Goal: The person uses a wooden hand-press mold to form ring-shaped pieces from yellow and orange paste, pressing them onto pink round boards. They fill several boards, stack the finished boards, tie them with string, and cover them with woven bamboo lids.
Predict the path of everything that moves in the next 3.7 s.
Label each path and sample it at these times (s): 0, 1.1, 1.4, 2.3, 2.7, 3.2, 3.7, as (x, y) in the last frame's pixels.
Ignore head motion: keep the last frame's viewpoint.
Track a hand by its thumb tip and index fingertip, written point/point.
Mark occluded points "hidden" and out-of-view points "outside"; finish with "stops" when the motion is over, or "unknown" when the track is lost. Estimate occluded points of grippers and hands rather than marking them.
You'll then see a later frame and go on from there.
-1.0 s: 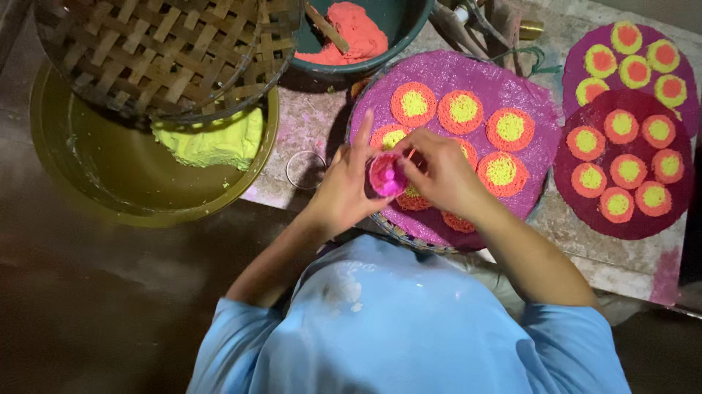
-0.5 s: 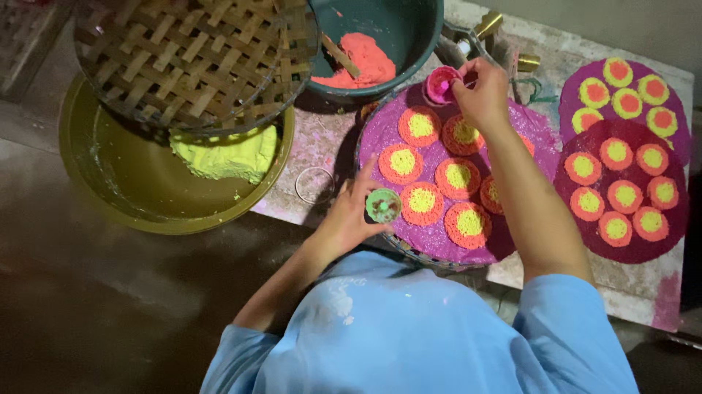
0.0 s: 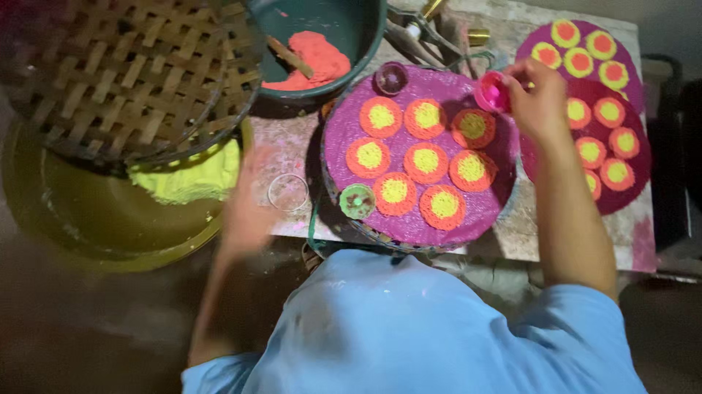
woven bamboo lid: (112, 66) (306, 30) (433, 131) (431, 165) (420, 162) stops
dark red round sheet with orange rings: (589, 148) (589, 148) (589, 148) (589, 148) (585, 154) (587, 152) (622, 99)
small bright pink cup: (494, 92) (490, 137) hidden hidden hidden hidden hidden
left hand: (297, 205)/(262, 152) (168, 81)/(157, 64) (324, 140)/(310, 116) (506, 135)/(517, 106) (539, 120)/(527, 112) (527, 123)/(520, 111) (540, 41)/(527, 41)
right hand: (505, 79)/(506, 78) (522, 98)/(517, 68) (525, 164)/(543, 138) (628, 185)/(633, 179) (641, 175)/(651, 180) (659, 168)/(663, 169) outside

